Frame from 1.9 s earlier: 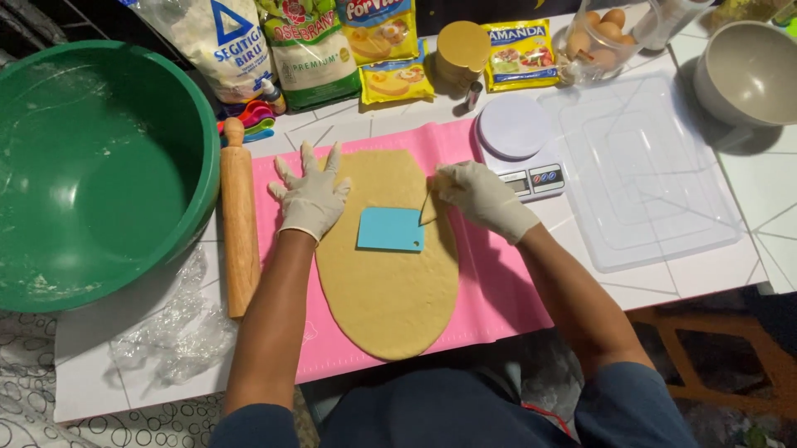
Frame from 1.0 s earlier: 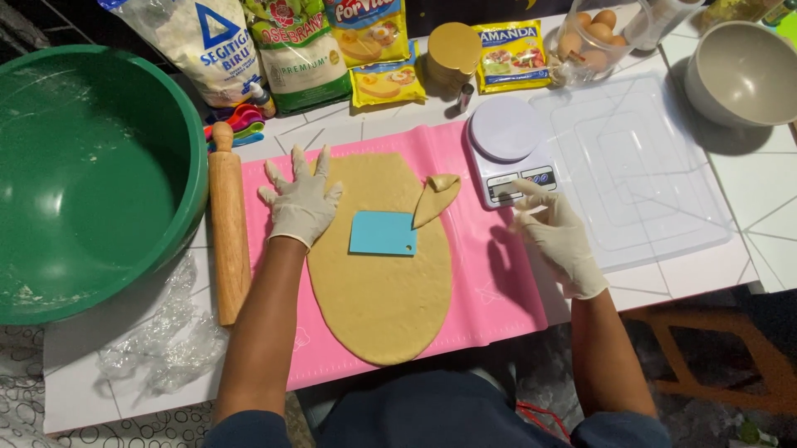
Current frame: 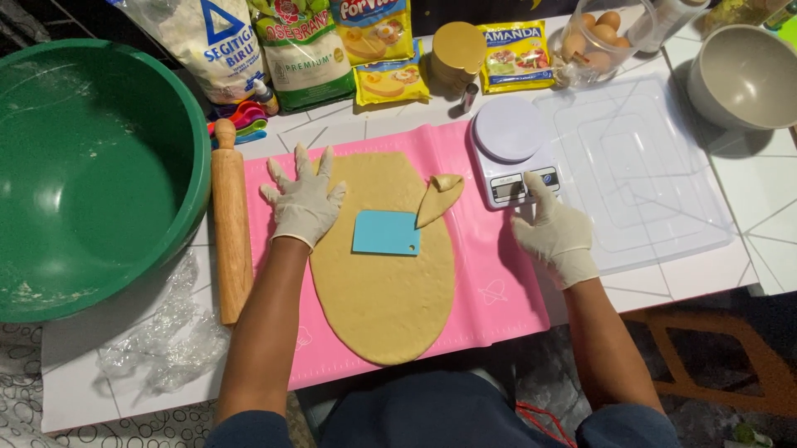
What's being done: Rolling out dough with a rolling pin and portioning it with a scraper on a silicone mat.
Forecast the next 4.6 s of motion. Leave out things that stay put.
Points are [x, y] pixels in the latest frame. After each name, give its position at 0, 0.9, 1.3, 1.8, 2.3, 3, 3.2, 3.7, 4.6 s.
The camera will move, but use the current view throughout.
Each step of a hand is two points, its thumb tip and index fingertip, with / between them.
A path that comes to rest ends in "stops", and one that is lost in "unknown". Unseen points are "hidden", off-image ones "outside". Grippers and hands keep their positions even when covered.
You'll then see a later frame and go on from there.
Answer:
cut portion of dough: [440, 198] [440, 198] [440, 198] [440, 198] [436, 201] [460, 193] [493, 159] [513, 126] [517, 127]
right hand: [512, 223]/[524, 175] [449, 247]/[456, 208] [444, 254]/[446, 219] [456, 243]/[449, 234] [428, 194]/[447, 159] [463, 188]/[463, 177] [488, 158]/[495, 144] [520, 116]/[515, 114] [451, 249]/[455, 252]

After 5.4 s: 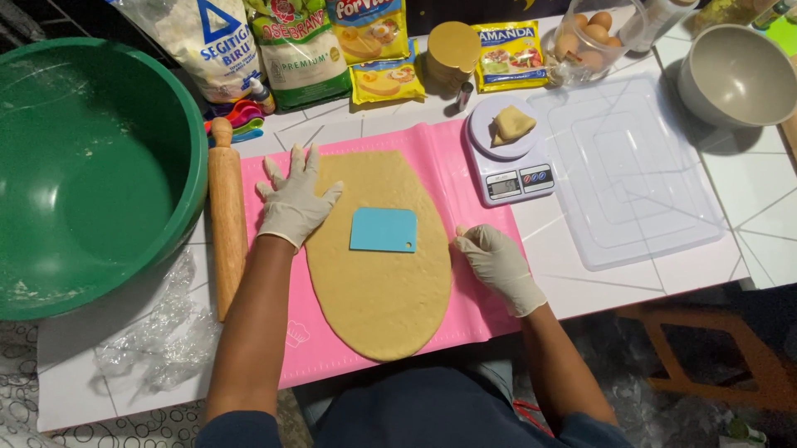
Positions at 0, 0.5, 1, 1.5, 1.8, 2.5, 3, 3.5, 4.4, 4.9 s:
blue plastic dough scraper: [382, 230] [382, 230] [382, 230] [382, 230] [382, 230] [382, 230] [383, 230] [383, 231] [383, 205] [451, 182]
cut portion of dough: [512, 124] [512, 124] [511, 122] [513, 123] [514, 119] [448, 229] [445, 236] stops
right hand: [456, 240]/[462, 246] [478, 208]/[479, 218] [491, 129]/[512, 121] [506, 107]/[514, 109] [537, 90]/[533, 100] [473, 268]/[474, 256] [406, 254]/[398, 204] [400, 254]/[396, 209] [405, 213]/[393, 202] [473, 187]/[465, 176]

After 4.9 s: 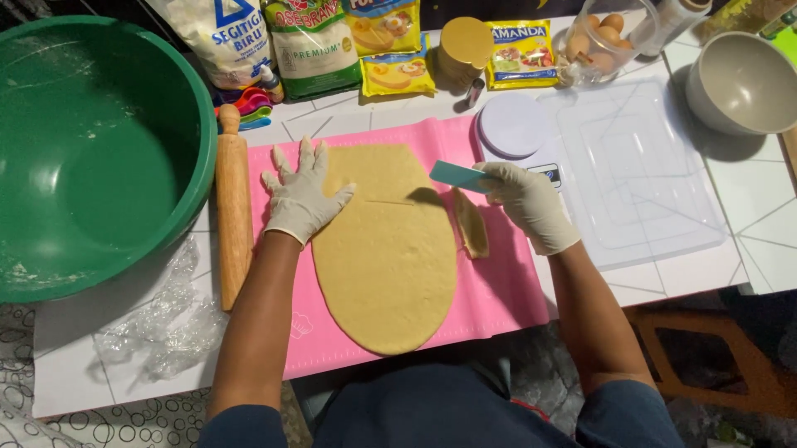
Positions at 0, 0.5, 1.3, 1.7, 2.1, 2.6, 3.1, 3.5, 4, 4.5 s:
blue plastic dough scraper: [461, 177] [459, 192] [477, 160] [467, 182] [474, 191] [461, 199] [426, 205] [392, 240] [396, 247] [396, 247]
right hand: [482, 182]/[474, 171] [483, 193]/[469, 187] [494, 183]/[488, 180] [495, 197]/[483, 187] [498, 209]/[489, 199] [486, 215]/[479, 196] [466, 224]/[445, 203] [427, 245]/[415, 231] [451, 190]/[450, 188] [453, 194]/[452, 191]

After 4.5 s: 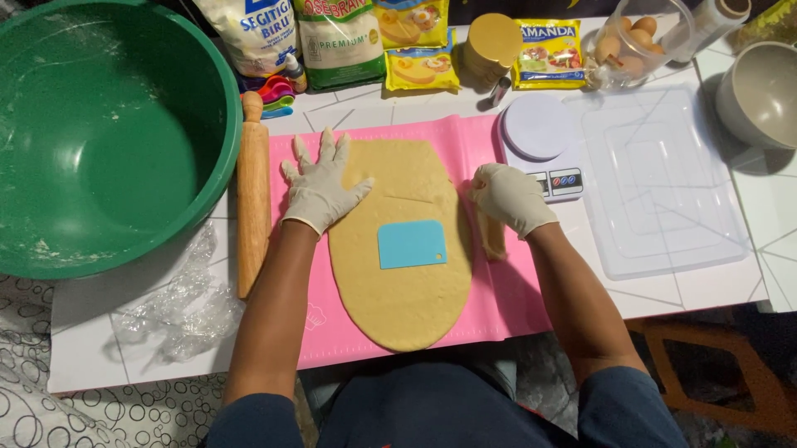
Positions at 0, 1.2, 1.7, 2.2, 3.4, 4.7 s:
cut portion of dough: [491, 228] [492, 219] [530, 194] [541, 123] stops
right hand: [472, 195]/[471, 191] [483, 248]/[485, 242] [539, 183]/[539, 182] [536, 128]/[539, 137] [526, 163]/[545, 153] [467, 234]/[469, 232]

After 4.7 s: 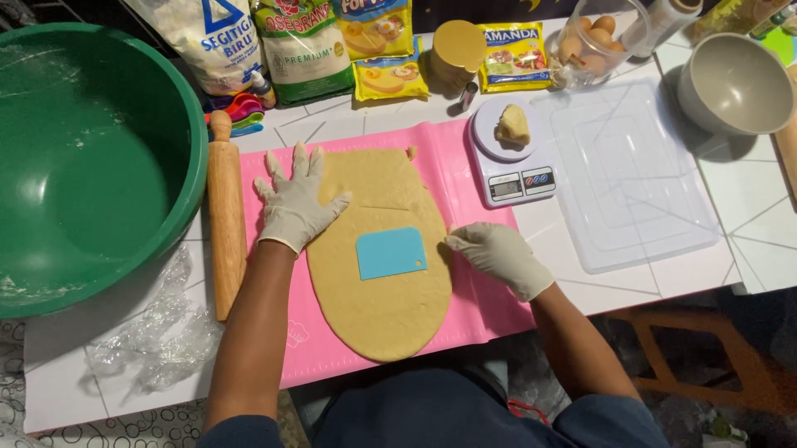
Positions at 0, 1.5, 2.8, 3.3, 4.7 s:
blue plastic dough scraper: [391, 253] [391, 253] [411, 254] [412, 262] [482, 205]
tiny scrap of dough: [411, 153] [416, 158] [425, 208] [425, 208] hidden
left hand: [346, 196]/[317, 152] [348, 197]/[317, 152] [346, 192]/[316, 151] [386, 191]/[380, 174] [435, 187]/[430, 188]
right hand: [444, 241]/[446, 238] [423, 162]/[420, 158] [435, 264]/[425, 256] [423, 287]/[429, 247] [488, 212]/[488, 213]

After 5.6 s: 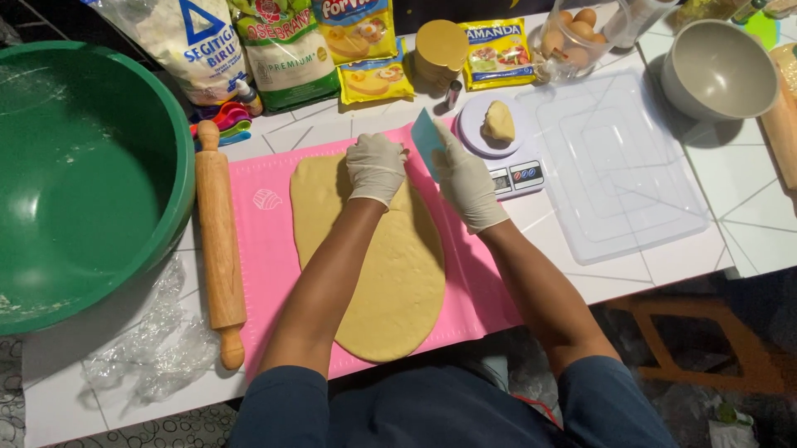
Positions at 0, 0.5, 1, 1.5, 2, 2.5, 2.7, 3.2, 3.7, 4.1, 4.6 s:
blue plastic dough scraper: [430, 143] [418, 148] [426, 152] [409, 194] stops
left hand: [406, 151]/[390, 152] [404, 150]/[389, 148] [396, 150]/[393, 156] [373, 170]/[374, 171] [397, 187]/[366, 147] [396, 186]/[367, 145] [394, 187]/[365, 145] [361, 216]/[335, 187] [336, 251]/[305, 217] [331, 254]/[296, 215] [333, 244]/[297, 212]
right hand: [436, 155]/[436, 118] [427, 156]/[421, 127] [432, 164]/[430, 128] [413, 227]/[413, 200] [416, 172]/[414, 170] [509, 113]/[507, 114] [516, 125]/[506, 120] [423, 227]/[414, 205] [430, 225]/[424, 214] [434, 228]/[434, 229] [419, 233]/[431, 191]

